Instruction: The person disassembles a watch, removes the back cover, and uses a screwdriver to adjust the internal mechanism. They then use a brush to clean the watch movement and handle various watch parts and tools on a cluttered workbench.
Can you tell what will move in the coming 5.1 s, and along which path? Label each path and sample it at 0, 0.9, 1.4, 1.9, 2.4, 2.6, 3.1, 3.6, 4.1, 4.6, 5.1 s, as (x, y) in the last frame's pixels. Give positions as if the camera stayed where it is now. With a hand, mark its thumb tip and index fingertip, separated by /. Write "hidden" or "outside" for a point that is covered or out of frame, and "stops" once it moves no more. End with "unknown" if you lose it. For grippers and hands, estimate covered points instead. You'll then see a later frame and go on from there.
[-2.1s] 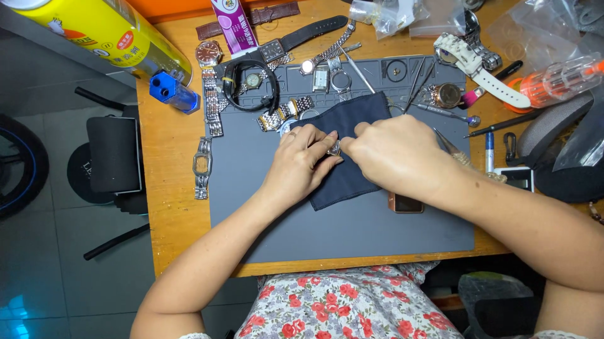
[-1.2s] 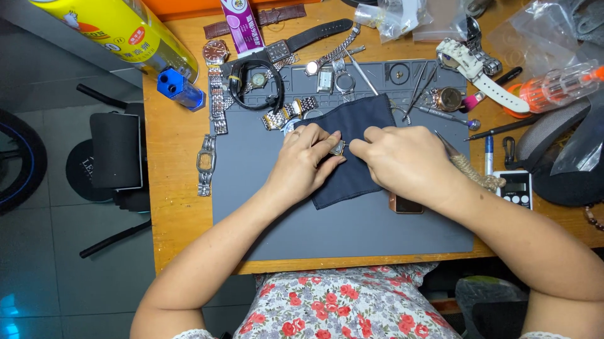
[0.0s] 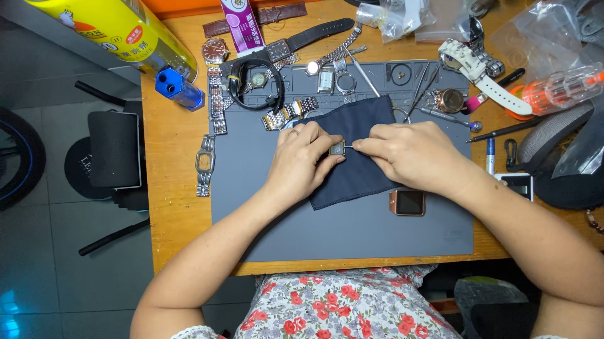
small gold square watch case: (337, 148) (338, 148) (339, 148) (336, 142) (338, 144) (339, 143) (339, 144) (339, 144) (344, 144) (335, 130) (349, 140)
silver screwdriver with purple cap: (351, 147) (350, 146) (358, 150) (370, 142) (353, 143) (352, 142) (353, 144) (360, 141) (383, 135) (418, 119) (398, 129)
left hand: (340, 158)/(341, 141) (342, 157)/(342, 140) (342, 158)/(343, 140) (345, 154)/(332, 134) (339, 154)/(339, 135) (339, 153)/(340, 134) (341, 151)/(339, 135) (341, 153)/(339, 135) (342, 157)/(344, 134) (324, 132)/(338, 121) (343, 152)/(352, 134)
right hand: (372, 152)/(363, 151) (370, 145)/(364, 153) (366, 154)/(356, 153) (385, 148)/(375, 146) (371, 147)/(369, 149) (371, 148)/(369, 150) (365, 148)/(362, 153) (366, 144)/(362, 144) (383, 140)/(370, 132) (416, 106)/(408, 86) (389, 129)/(380, 113)

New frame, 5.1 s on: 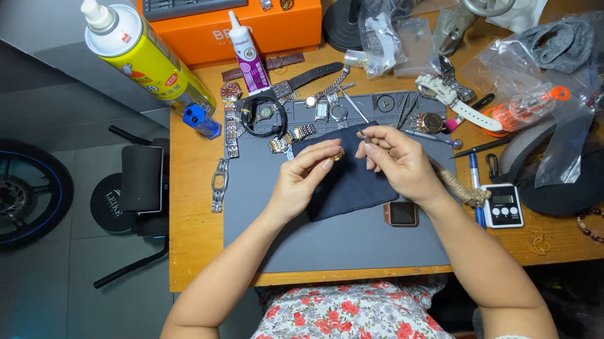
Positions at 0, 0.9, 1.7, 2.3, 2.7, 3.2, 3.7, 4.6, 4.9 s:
small gold square watch case: (337, 154) (327, 153) (328, 154) (389, 83) (366, 97) stops
silver screwdriver with purple cap: (377, 145) (602, 183) (401, 159) (431, 170) stops
silver round watch case with band stubs: (338, 111) (338, 111) (338, 111) (338, 111) (338, 111) (338, 111) (342, 108) (333, 153) (325, 163)
left hand: (332, 164)/(340, 149) (320, 154)/(326, 153) (327, 162)/(325, 146) (340, 183)/(340, 182) (344, 194)/(350, 181) (347, 205)/(354, 197) (348, 206)/(354, 197) (325, 167)/(327, 151) (323, 165)/(327, 155)
right hand: (370, 145)/(362, 133) outside (400, 160)/(403, 152) (392, 89)/(393, 79) (369, 103)/(370, 90) (367, 99)/(363, 89) (335, 117)/(347, 103) (328, 163)/(328, 120) (322, 173)/(316, 141)

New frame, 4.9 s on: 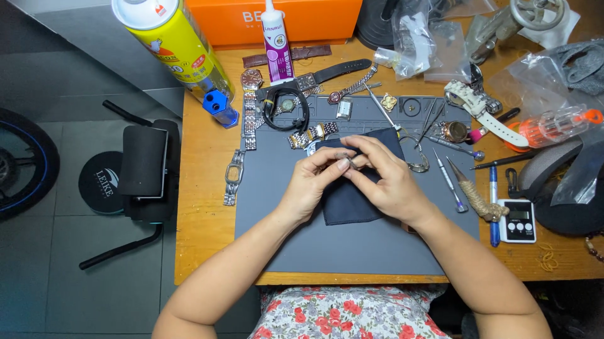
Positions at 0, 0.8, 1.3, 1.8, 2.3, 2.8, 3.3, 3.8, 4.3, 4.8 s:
dark navy cloth: (359, 179) (359, 179) (355, 174) (553, 132) outside (601, 157) (601, 157) hidden hidden hidden
silver round watch case with band stubs: (348, 161) (349, 160) (302, 126) (320, 133) (316, 131) (317, 128) (303, 143) (292, 152) (256, 141) (292, 166)
pink-bristled brush with black handle: (493, 125) (493, 125) (493, 125) (493, 125) (493, 125) (493, 125) (495, 116) (498, 106) (549, 126) (351, 126)
left hand: (347, 163)/(352, 153) (347, 165)/(353, 158) (301, 124)/(310, 123) (321, 137)/(323, 131) (318, 134)/(321, 130) (317, 130)/(320, 127) (300, 130)/(306, 138) (287, 133)/(285, 147) (246, 110)/(264, 118) (355, 203)/(350, 198)
right hand: (347, 171)/(346, 137) (353, 170)/(348, 143) (353, 163)/(363, 153) outside outside (533, 146)/(518, 139) (482, 130)/(478, 122) (498, 114)/(503, 106) (560, 119)/(543, 111) (341, 139)/(340, 129)

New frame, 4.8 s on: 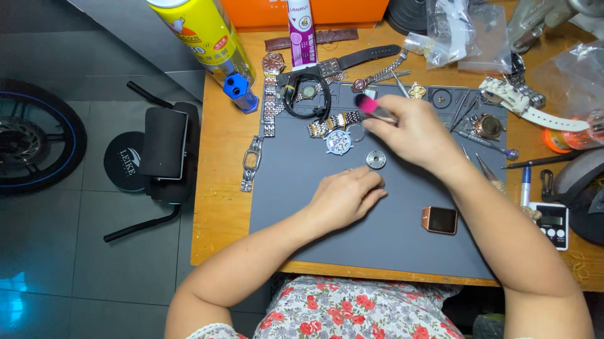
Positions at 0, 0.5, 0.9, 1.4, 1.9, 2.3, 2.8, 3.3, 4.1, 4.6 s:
silver round watch case with band stubs: (316, 153) (345, 176) (364, 191) stops
pink-bristled brush with black handle: (380, 112) (351, 129) (405, 112) (424, 126) (392, 164) (396, 133) (399, 173) (429, 130) (400, 160) (402, 155)
round white-silver watch head: (338, 142) (343, 138) (381, 120) (360, 136) (357, 131) (362, 133) (344, 130) (344, 139) (322, 142) (339, 136)
left hand: (380, 193)/(375, 189) (380, 197)/(377, 190) (370, 157)/(380, 151) (359, 142)/(367, 125) (347, 131)/(363, 115) (352, 135)/(365, 119) (334, 126)/(348, 113) (332, 123)/(362, 118) (318, 114)/(339, 126) (340, 125)/(349, 115)
right hand: (369, 126)/(368, 114) (344, 154)/(350, 127) (369, 133)/(389, 105) (421, 126)/(407, 123) (398, 168)/(387, 166) (398, 142)/(387, 129) (404, 176)/(389, 172) (430, 127)/(424, 120) (407, 162)/(404, 155) (492, 163)/(495, 153)

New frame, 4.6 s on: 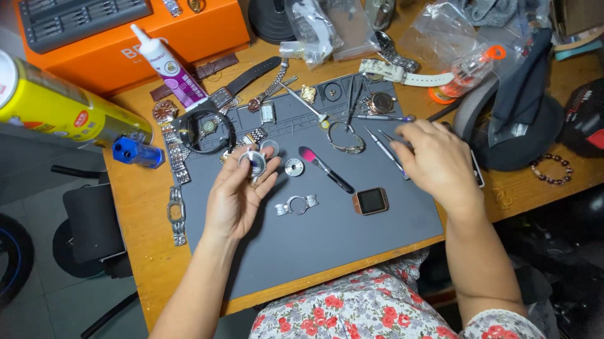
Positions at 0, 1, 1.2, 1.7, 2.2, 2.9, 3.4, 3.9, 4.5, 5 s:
round white-silver watch head: (253, 165) (260, 170) (263, 180) (269, 179) (269, 181) (267, 182) (269, 181) (270, 183) (263, 188) (263, 188)
pry knife with twine-wrapped handle: (389, 138) (324, 163) (291, 176) (282, 173) (285, 177) (293, 178) (294, 181) (299, 181) (271, 182) (272, 181)
left hand: (243, 159)/(252, 145) (249, 163)/(265, 151) (254, 166)/(270, 160) (260, 165)/(273, 162) (261, 169)/(274, 166) (259, 169)/(274, 164) (258, 168)/(273, 164) (259, 169)/(275, 168) (254, 175)/(267, 173) (254, 174)/(266, 174)
right hand: (397, 145)/(398, 135) (317, 156)/(302, 145) (290, 179)/(269, 165) (286, 180)/(266, 166) (290, 184)/(284, 173) (286, 183)/(290, 172) (286, 184)/(287, 174) (297, 176)/(289, 177) (286, 193)/(269, 182) (282, 189)/(267, 182)

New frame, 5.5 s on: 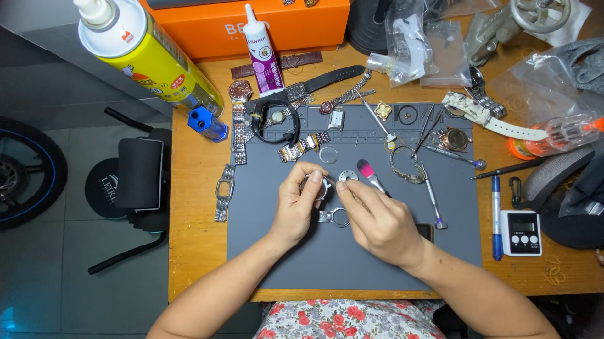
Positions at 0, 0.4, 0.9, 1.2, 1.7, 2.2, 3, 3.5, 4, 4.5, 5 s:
round white-silver watch head: (322, 189) (320, 188) (321, 189) (320, 188) (304, 174) (330, 167) (325, 175) (327, 178) (330, 180) (328, 182) (325, 180)
pry knife with twine-wrapped handle: (338, 186) (337, 186) (338, 186) (365, 211) (368, 204) (373, 180) (391, 178) (359, 189) (357, 186) (348, 188) (344, 188)
left hand: (319, 175)/(327, 176) (318, 173)/(327, 176) (318, 176)/(326, 179) (320, 175)/(328, 177) (297, 156)/(313, 158) (317, 164)/(327, 143) (320, 167)/(329, 155) (316, 166)/(330, 164) (320, 168)/(331, 167) (320, 173)/(330, 171) (318, 172)/(326, 170)
right hand: (348, 198)/(334, 185) (344, 199)/(336, 188) (347, 201)/(335, 189) (354, 194)/(344, 184) (359, 191)/(347, 182) (360, 176)/(360, 157) (376, 177)/(374, 159) (363, 195)/(354, 185) (364, 191)/(352, 187) (356, 199)/(348, 192) (353, 201)/(344, 193)

